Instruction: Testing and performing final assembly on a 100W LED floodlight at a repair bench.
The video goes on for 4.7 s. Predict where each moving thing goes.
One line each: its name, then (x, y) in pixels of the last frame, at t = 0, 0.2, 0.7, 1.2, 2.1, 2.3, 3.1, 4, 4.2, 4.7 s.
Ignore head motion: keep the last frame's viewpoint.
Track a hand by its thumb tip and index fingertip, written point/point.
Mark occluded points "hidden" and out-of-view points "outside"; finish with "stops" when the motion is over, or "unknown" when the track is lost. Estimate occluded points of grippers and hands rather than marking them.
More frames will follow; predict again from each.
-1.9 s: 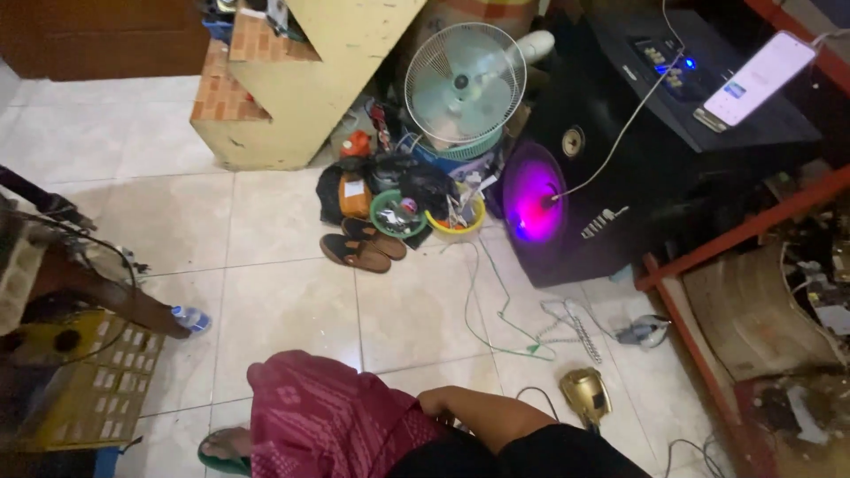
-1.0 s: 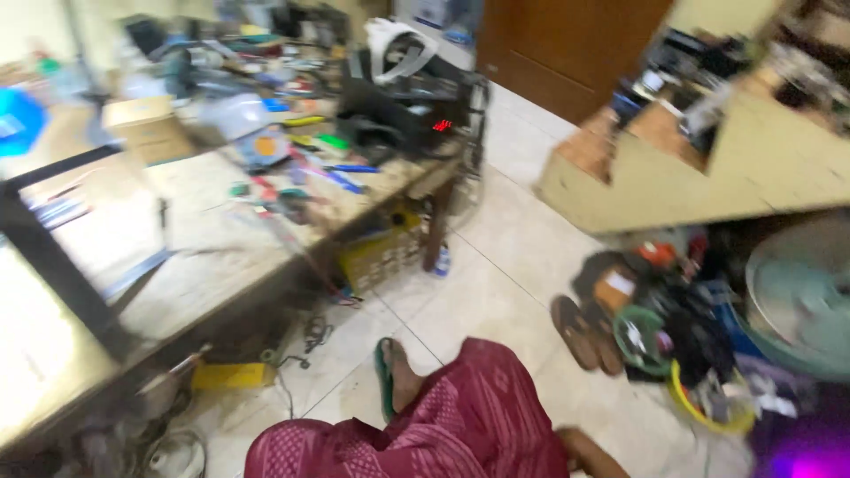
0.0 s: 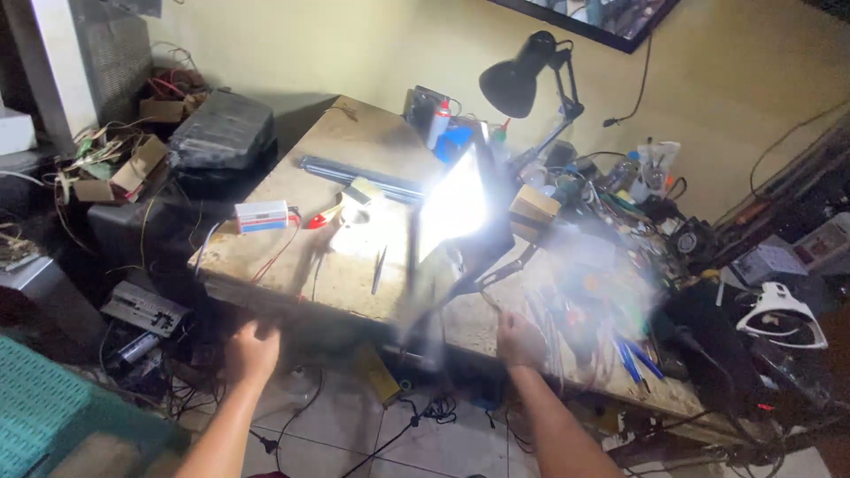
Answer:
black LED floodlight: (458, 226) (458, 226) (458, 226) (458, 226) (458, 226) (478, 220) (410, 213) (401, 211) (397, 214) (385, 222)
black power plug: (262, 329) (265, 330) (261, 327) (258, 325) (400, 324) (467, 296) (420, 287) (410, 287) (410, 290) (403, 289)
left hand: (275, 326)/(262, 326) (278, 328)/(262, 325) (270, 326)/(263, 327) (272, 322)/(262, 324) (433, 326)/(410, 326) (498, 300)/(476, 287) (431, 268)/(426, 286) (422, 270)/(420, 270) (422, 274)/(420, 277) (419, 278)/(407, 293)
right hand: (506, 315)/(509, 331) (506, 312)/(510, 330) (499, 311)/(504, 327) (504, 314)/(505, 323) (560, 270)/(562, 263) (573, 229)/(568, 235) (470, 299)/(468, 299) (485, 255)/(501, 241) (486, 212)/(496, 205) (447, 191)/(437, 188)

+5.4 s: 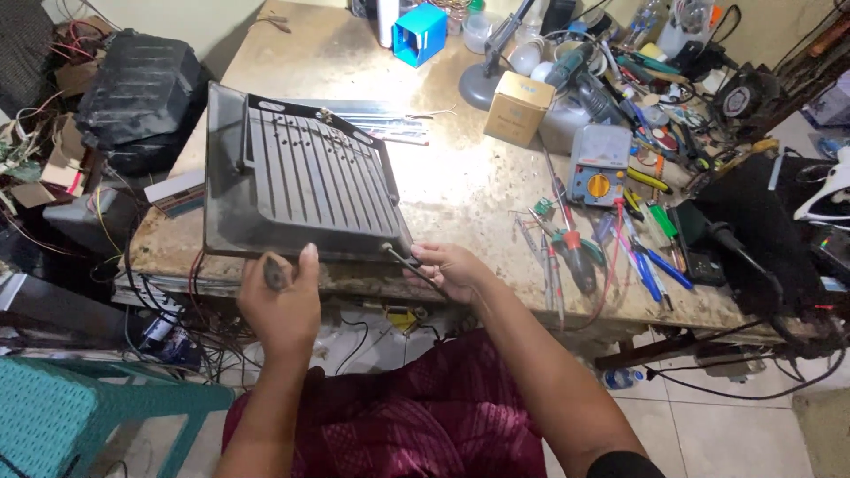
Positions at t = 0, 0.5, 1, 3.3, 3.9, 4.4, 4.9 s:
black LED floodlight: (305, 179) (389, 211) (405, 235) (400, 209) stops
green lighter: (661, 220) (661, 220) (661, 220) hidden (787, 145) (679, 235) (547, 345)
translucent hot glue stick: (776, 170) (776, 170) (776, 170) (776, 170) (786, 168) (794, 167) (585, 250)
black power plug: (275, 274) (343, 311) (343, 336) hidden hidden hidden hidden
left hand: (307, 253)/(293, 283) (373, 290)/(354, 327) (378, 318)/(359, 354) unknown
right hand: (413, 248)/(408, 248) (485, 294)/(476, 285) (509, 306)/(497, 295) (650, 205)/(647, 217) (791, 153)/(823, 147) (805, 192)/(811, 205) (524, 331)/(520, 333)

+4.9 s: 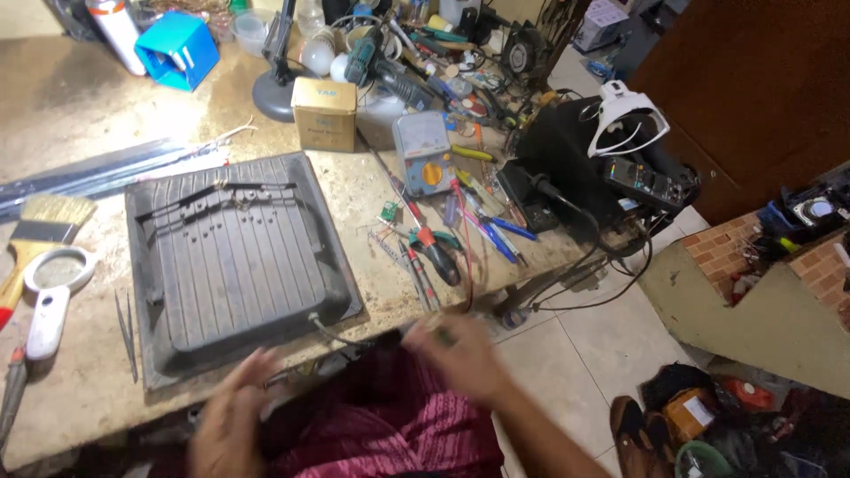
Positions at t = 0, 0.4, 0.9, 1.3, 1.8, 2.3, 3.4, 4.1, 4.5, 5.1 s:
black LED floodlight: (242, 266) (242, 266) (242, 266) (242, 266) (242, 266) (242, 266) (242, 266) (239, 241) (243, 233) (236, 238)
green lighter: (442, 337) (339, 420) (323, 379) (327, 359) (362, 330) (350, 337) (372, 327) (363, 286) (373, 274) (349, 300)
translucent hot glue stick: (448, 228) (275, 399) (256, 374) (241, 364) (247, 362) (304, 345) (328, 340) (328, 321) (330, 307) (318, 289)
left hand: (232, 395)/(246, 357) (252, 377)/(272, 358) (261, 384)/(260, 371) (243, 376)/(241, 362) (245, 373)/(249, 363) (299, 355)/(305, 346) (340, 343)/(338, 350) (333, 330)/(331, 333) (335, 324)/(331, 322) (310, 305)/(311, 291)
right hand: (418, 333)/(415, 335) (338, 416)/(334, 410) (341, 331)/(319, 375) (337, 327)/(321, 342) (356, 330)/(365, 325) (342, 349)/(348, 341) (376, 296)/(368, 323) (351, 310)/(364, 284) (353, 291)/(372, 270) (347, 271)/(352, 307)

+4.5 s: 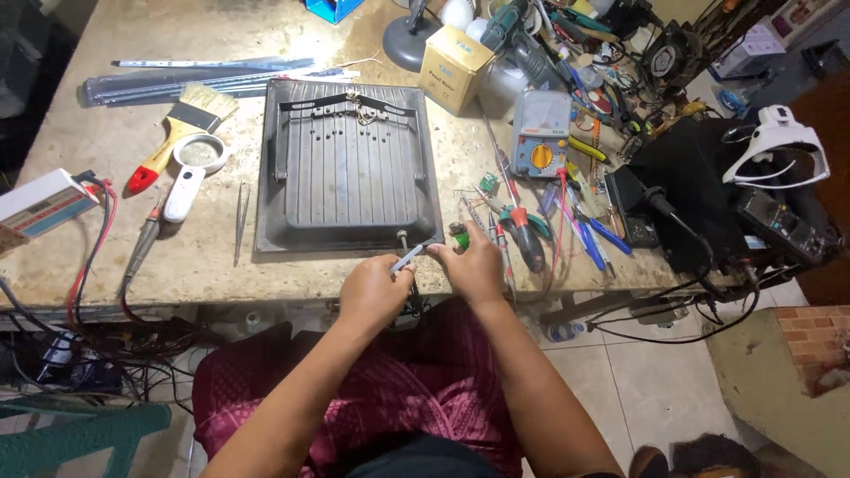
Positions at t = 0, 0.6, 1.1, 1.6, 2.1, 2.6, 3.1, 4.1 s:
green lighter: (460, 238) (435, 254) stops
translucent hot glue stick: (406, 259) (406, 237) (410, 238) stops
left hand: (409, 275)/(403, 274) (397, 249)/(400, 236) stops
right hand: (430, 251)/(452, 237) (434, 229)/(428, 264) stops

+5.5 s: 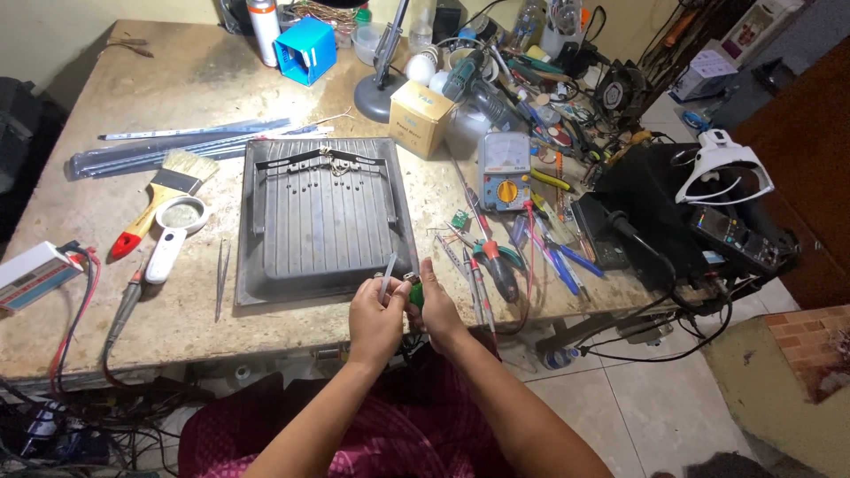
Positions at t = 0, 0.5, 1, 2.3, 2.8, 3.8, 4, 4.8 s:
left hand: (413, 287)/(407, 296) (385, 287)/(386, 275) (385, 288)/(385, 279) (383, 286)/(383, 279) stops
right hand: (430, 254)/(412, 301) (419, 268)/(412, 297) stops

